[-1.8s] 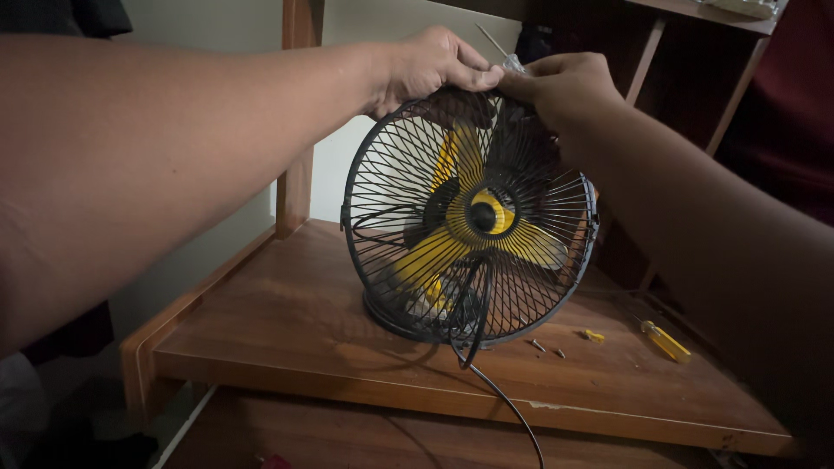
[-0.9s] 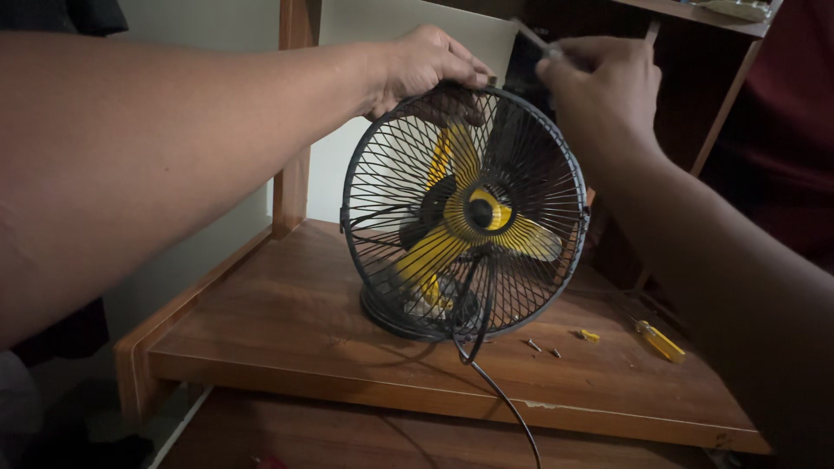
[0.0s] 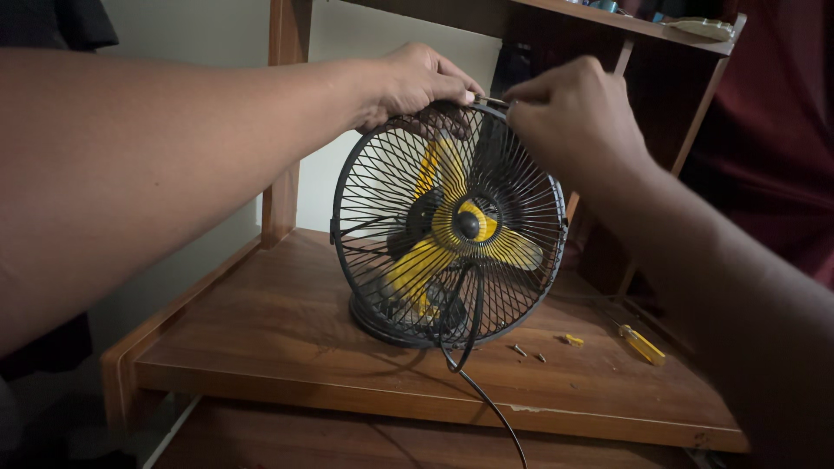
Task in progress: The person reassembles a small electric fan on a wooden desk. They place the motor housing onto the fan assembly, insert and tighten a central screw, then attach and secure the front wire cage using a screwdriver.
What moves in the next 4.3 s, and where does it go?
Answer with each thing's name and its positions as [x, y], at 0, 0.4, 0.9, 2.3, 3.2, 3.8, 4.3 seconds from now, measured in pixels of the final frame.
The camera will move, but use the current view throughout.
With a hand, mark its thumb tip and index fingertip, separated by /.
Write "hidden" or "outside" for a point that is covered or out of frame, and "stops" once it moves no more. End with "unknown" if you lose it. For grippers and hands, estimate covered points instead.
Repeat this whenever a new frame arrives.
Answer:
right hand: [522, 110]/[512, 98] [543, 115]/[516, 91] [526, 83]/[531, 84] [510, 89]/[526, 96] [521, 101]/[520, 91] [521, 104]/[520, 90] [520, 77]/[530, 95]

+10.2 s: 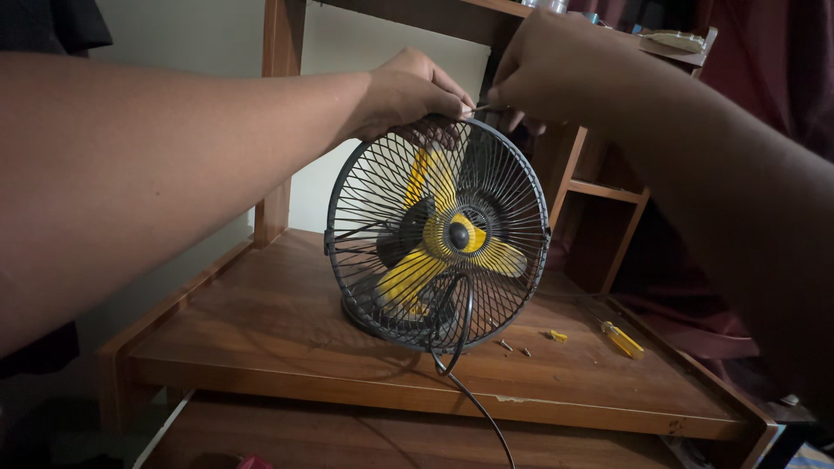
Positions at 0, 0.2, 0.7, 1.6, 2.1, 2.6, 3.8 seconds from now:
right hand: [499, 98]/[510, 104] [496, 93]/[503, 109] [495, 117]/[495, 103] [502, 109]/[500, 104] [505, 117]/[500, 103] [498, 100]/[499, 104] [491, 118]/[496, 101]

